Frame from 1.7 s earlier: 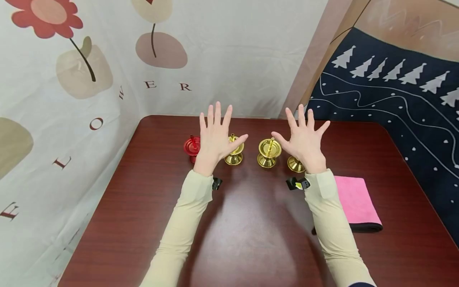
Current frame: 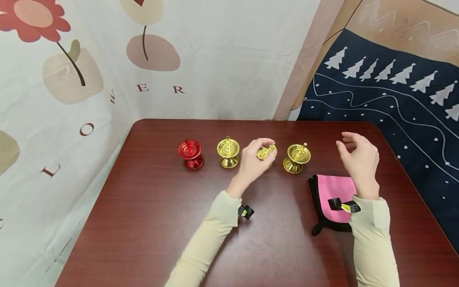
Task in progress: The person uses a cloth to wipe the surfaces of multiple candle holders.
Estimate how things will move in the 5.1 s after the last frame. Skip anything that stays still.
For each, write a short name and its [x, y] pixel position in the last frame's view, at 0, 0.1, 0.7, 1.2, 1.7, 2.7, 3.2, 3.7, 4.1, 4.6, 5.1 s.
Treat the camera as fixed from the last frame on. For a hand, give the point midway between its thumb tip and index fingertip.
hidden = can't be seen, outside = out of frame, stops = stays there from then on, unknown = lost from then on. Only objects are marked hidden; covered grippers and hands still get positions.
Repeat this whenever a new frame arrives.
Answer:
pink cloth with black trim: [337, 196] [337, 196] [337, 196] [337, 196] [337, 196] [337, 196] [342, 203] [342, 205] [357, 200] hidden [321, 197]
gold candle holder: [296, 158] [296, 158] [296, 158] [296, 158] [296, 158] [298, 157] [298, 162] [299, 169] [301, 171] [288, 165] [279, 168]
left hand: [268, 147] [273, 152] [284, 170] [286, 168] [289, 163] [289, 164] [289, 166] [291, 173] [293, 174] [278, 170] [268, 171]
right hand: [336, 137] [338, 140] [344, 165] [342, 178] [342, 181] [344, 185] [345, 185] [358, 184] [363, 168] [353, 163] [325, 154]

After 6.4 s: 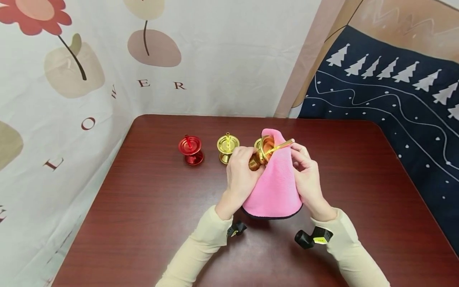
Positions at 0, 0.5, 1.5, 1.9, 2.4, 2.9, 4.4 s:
pink cloth with black trim: [276, 183] [271, 186] [280, 182] [285, 182] [288, 178] [267, 183] [306, 170]
gold candle holder: [263, 153] [265, 155] [270, 156] [273, 157] [261, 154] [262, 156] [258, 156]
right hand: [275, 154] [275, 156] [297, 151] [303, 153] [305, 150] [273, 155] [320, 139]

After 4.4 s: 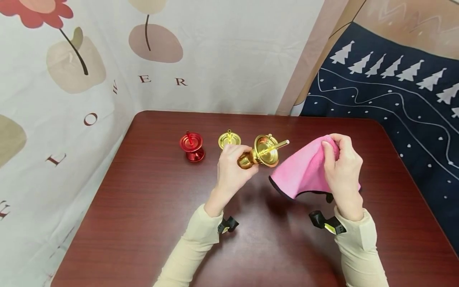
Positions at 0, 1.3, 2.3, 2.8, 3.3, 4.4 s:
pink cloth with black trim: [308, 169] [289, 163] [280, 178] [286, 149] [290, 167] [273, 184]
gold candle holder: [260, 154] [264, 152] [265, 151] [274, 165] [269, 157] [274, 147]
left hand: [249, 159] [256, 157] [255, 153] [263, 172] [261, 164] [261, 159]
right hand: [323, 138] [292, 151] [280, 164] [292, 158] [292, 155] [281, 156]

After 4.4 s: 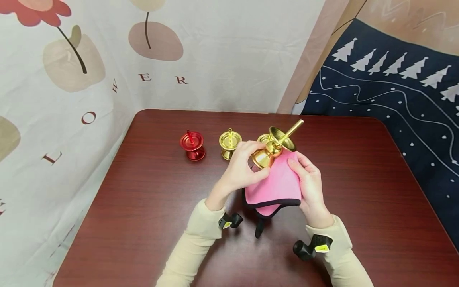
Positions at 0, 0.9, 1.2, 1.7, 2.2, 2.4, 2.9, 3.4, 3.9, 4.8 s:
pink cloth with black trim: [274, 184] [278, 183] [279, 177] [274, 177] [276, 161] [277, 161] [271, 175] [273, 170] [274, 170] [277, 166]
gold candle holder: [275, 147] [288, 147] [289, 145] [279, 133] [281, 130] [277, 130] [274, 132] [282, 137] [281, 138] [277, 137]
left hand: [262, 159] [265, 156] [266, 153] [260, 145] [259, 147] [257, 146] [255, 145] [259, 149] stops
right hand: [283, 155] [292, 151] [290, 149] [279, 154] [270, 144] [267, 150] [276, 153] [280, 142] [279, 142] [275, 144]

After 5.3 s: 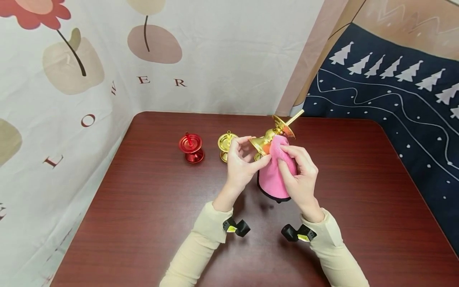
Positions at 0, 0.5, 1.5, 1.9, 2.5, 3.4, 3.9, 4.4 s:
pink cloth with black trim: [274, 171] [273, 174] [278, 178] [285, 180] [306, 186] [323, 193] stops
gold candle holder: [273, 136] [272, 135] [272, 145] [277, 149] [284, 143] [309, 144] [307, 145] [303, 149]
left hand: [254, 148] [255, 147] [263, 155] [269, 156] [277, 149] [302, 150] [300, 152] [296, 154]
right hand: [274, 152] [278, 153] [281, 152] [287, 154] [316, 166] [338, 173] [339, 176] [337, 177]

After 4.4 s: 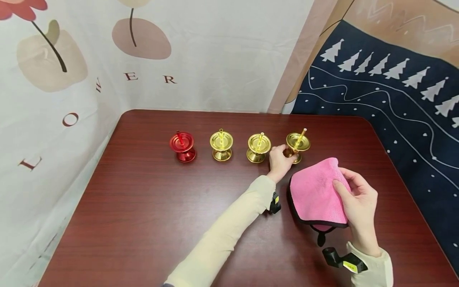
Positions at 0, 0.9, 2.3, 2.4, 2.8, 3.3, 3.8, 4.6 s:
pink cloth with black trim: [318, 194] [316, 194] [311, 188] [311, 188] [310, 188] [308, 187] stops
left hand: [289, 152] [285, 154] [266, 163] [263, 162] [250, 155] stops
right hand: [330, 175] [329, 174] [325, 168] [324, 168] [327, 165] [323, 165] [321, 166] [323, 162]

